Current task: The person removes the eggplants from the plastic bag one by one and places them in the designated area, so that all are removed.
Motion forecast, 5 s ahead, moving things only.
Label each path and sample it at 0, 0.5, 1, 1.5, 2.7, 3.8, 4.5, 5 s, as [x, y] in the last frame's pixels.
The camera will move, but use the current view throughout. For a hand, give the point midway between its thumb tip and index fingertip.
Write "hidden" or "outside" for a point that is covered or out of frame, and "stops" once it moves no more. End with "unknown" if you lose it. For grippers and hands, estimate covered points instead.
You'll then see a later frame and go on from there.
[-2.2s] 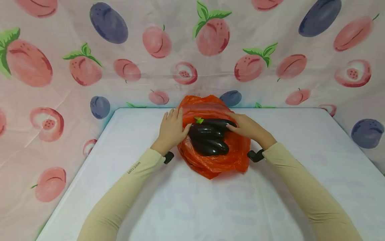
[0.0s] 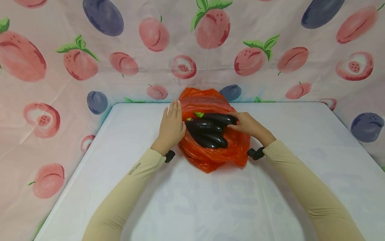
dark purple eggplant: [218, 118] [219, 118] [219, 118] [223, 117] [241, 107] [255, 106] [264, 106] [268, 110]
left hand: [183, 112] [182, 114] [181, 111] [181, 111] [180, 109] [175, 114] [180, 116] [178, 118]
right hand: [227, 120] [228, 120] [228, 120] [232, 117] [252, 109] [266, 109] [276, 110] [279, 114]

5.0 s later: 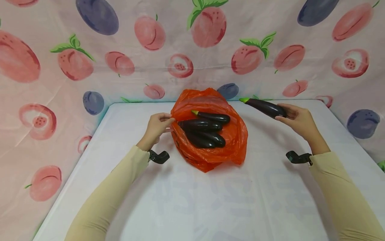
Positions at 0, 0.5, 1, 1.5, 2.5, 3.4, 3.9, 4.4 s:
dark purple eggplant: [265, 108] [265, 112] [265, 114] [262, 116] [257, 118] stops
right hand: [276, 112] [275, 116] [273, 117] [269, 118] [264, 124] stops

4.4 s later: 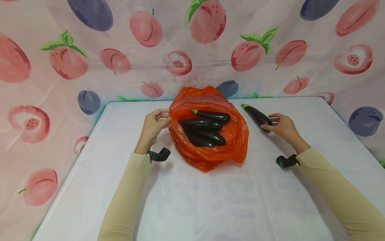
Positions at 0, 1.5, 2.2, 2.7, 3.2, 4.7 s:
dark purple eggplant: [201, 125] [201, 125] [197, 124] [197, 124] [197, 124] [221, 106]
right hand: [265, 122] [212, 115] [198, 121] [198, 121] [199, 123] [230, 109]

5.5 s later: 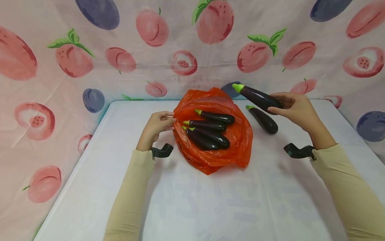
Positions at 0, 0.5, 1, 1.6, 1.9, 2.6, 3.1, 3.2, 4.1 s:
dark purple eggplant: [260, 98] [273, 97] [279, 100] [281, 103] [283, 106] [281, 110] [279, 115] [279, 116] [276, 117]
right hand: [269, 104] [283, 102] [288, 103] [289, 107] [288, 109] [287, 113] [286, 118] [286, 118] [282, 118]

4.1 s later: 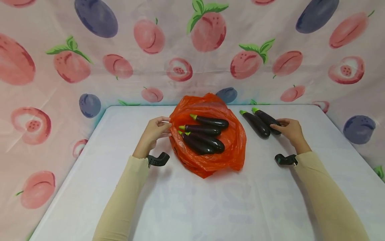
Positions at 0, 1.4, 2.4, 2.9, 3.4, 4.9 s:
right hand: [274, 122] [271, 126] [270, 124] [270, 118] [267, 117] [230, 124]

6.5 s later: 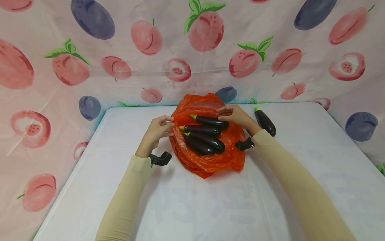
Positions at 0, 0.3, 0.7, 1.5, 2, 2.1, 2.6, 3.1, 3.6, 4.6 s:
right hand: [218, 115] [218, 117] [219, 119] [219, 123] [221, 124] [222, 124] [222, 124] [223, 123] [224, 123] [229, 127]

